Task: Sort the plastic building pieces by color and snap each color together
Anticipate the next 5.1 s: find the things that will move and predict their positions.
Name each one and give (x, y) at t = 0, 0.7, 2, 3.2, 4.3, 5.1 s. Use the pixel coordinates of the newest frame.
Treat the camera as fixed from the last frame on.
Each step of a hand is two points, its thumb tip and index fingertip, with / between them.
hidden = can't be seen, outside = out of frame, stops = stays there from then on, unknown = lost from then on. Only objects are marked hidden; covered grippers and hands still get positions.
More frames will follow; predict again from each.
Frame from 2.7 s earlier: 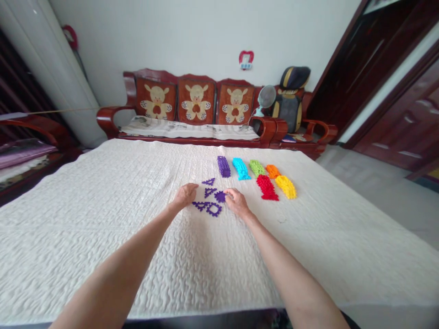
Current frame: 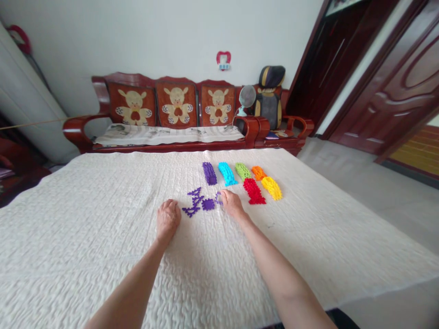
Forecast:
purple toothed ring piece: (219, 197) (221, 195) (213, 183) hidden hidden hidden
purple square piece: (209, 205) (209, 205) (209, 205) (207, 205) (218, 200) (213, 180)
right hand: (222, 193)/(219, 195) (224, 198)/(219, 195) (211, 184)/(215, 176) (213, 199)/(209, 193) (213, 200)/(221, 192) (209, 182)/(216, 173)

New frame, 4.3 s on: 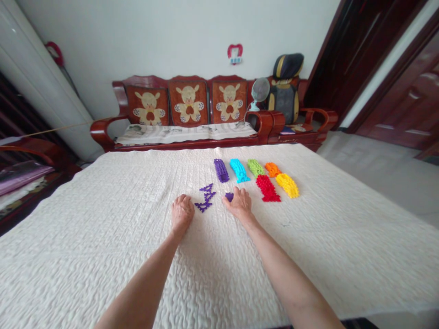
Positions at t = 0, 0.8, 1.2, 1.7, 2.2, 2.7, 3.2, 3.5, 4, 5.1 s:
purple square piece: (230, 196) (225, 177) (224, 178) hidden hidden hidden hidden hidden hidden hidden
purple triangle piece: (209, 196) (209, 196) (209, 196) (209, 197) (210, 197) (213, 194) (214, 190) (225, 180) (226, 181) hidden
purple triangle piece: (207, 188) (207, 188) (207, 188) (207, 188) (207, 188) (207, 188) (207, 188) (207, 188) (207, 188) (215, 182)
right hand: (224, 196)/(233, 189) (221, 178)/(228, 170) (221, 180)/(227, 170) (213, 197)/(206, 195) (214, 198)/(208, 196) (209, 199)/(212, 192) (210, 193)/(213, 188) (221, 181)/(226, 177) (221, 180)/(225, 176) (219, 183)/(214, 180)

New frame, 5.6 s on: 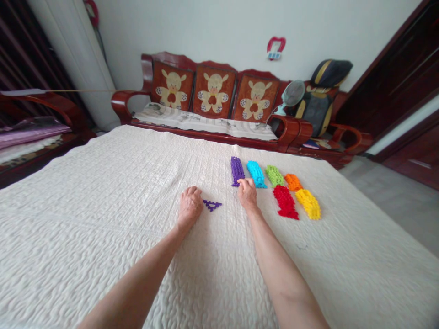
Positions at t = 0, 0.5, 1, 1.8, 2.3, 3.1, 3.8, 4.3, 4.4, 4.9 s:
purple triangle piece: (238, 184) (235, 186) (240, 187) (240, 187) (239, 187) (244, 190) (238, 194) (241, 182) (239, 181) hidden
purple triangle piece: (212, 205) (212, 205) (213, 204) (225, 197) (225, 202) stops
right hand: (242, 184)/(236, 181) (234, 187)/(230, 183) (213, 211)/(210, 202) (228, 195)/(225, 194) (233, 186)/(243, 180) (247, 192)/(243, 185) (233, 195)/(244, 189) (238, 181)/(240, 178) (237, 180)/(239, 177) (225, 203)/(228, 194)

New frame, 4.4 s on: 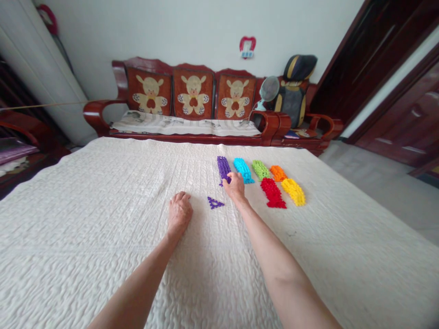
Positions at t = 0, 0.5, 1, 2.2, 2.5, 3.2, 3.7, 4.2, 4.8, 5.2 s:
purple triangle piece: (215, 203) (214, 203) (212, 206) (211, 207) (213, 205) (230, 201) (223, 208) (227, 201) (227, 185) (228, 185)
left hand: (187, 202)/(192, 198) (187, 202)/(191, 198) (191, 207)/(195, 203) (200, 214)/(205, 210) (199, 214)/(205, 211) stops
right hand: (225, 179)/(227, 176) (215, 204)/(217, 195) (218, 213)/(214, 206) (218, 210)/(213, 206) (221, 208)/(217, 203) (235, 205)/(233, 202) (229, 209)/(225, 198) (224, 209)/(224, 192) (222, 188)/(232, 177) (227, 188)/(233, 178)

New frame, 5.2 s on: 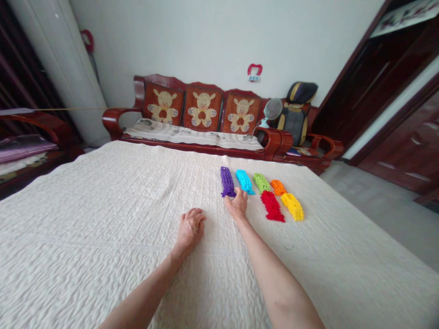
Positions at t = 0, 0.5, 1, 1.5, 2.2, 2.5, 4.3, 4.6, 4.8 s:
left hand: (199, 220)/(206, 220) (199, 220)/(204, 219) (201, 221)/(204, 219) (206, 228)/(206, 216) (191, 217)/(192, 207) (156, 205)/(153, 206) (110, 219)/(100, 218) (126, 199)/(117, 201) unknown
right hand: (227, 196)/(233, 188) (233, 214)/(235, 198) (231, 231)/(231, 219) (231, 235)/(231, 222) (288, 233)/(280, 227) (333, 235)/(334, 228) (267, 228)/(263, 216) (264, 223)/(258, 216) (238, 206)/(237, 194)

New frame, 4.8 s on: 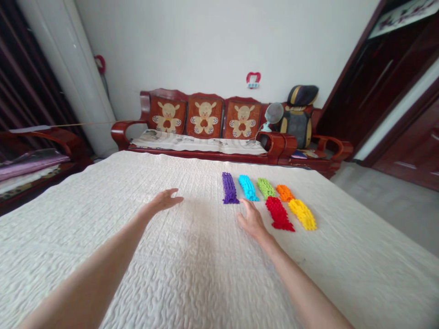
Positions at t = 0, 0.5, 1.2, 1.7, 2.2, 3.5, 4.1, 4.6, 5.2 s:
stack of purple building pieces: (229, 187) (230, 187) (229, 191) (229, 192) (223, 195) (98, 197) (94, 204) (96, 203) (96, 200)
right hand: (241, 212)/(239, 199) (230, 204)/(234, 190) (229, 204)/(237, 190) (228, 203)/(237, 188) (220, 205)/(228, 187) (112, 189)/(120, 174) (140, 194)/(139, 188) (198, 213)/(194, 208) (216, 213)/(210, 207)

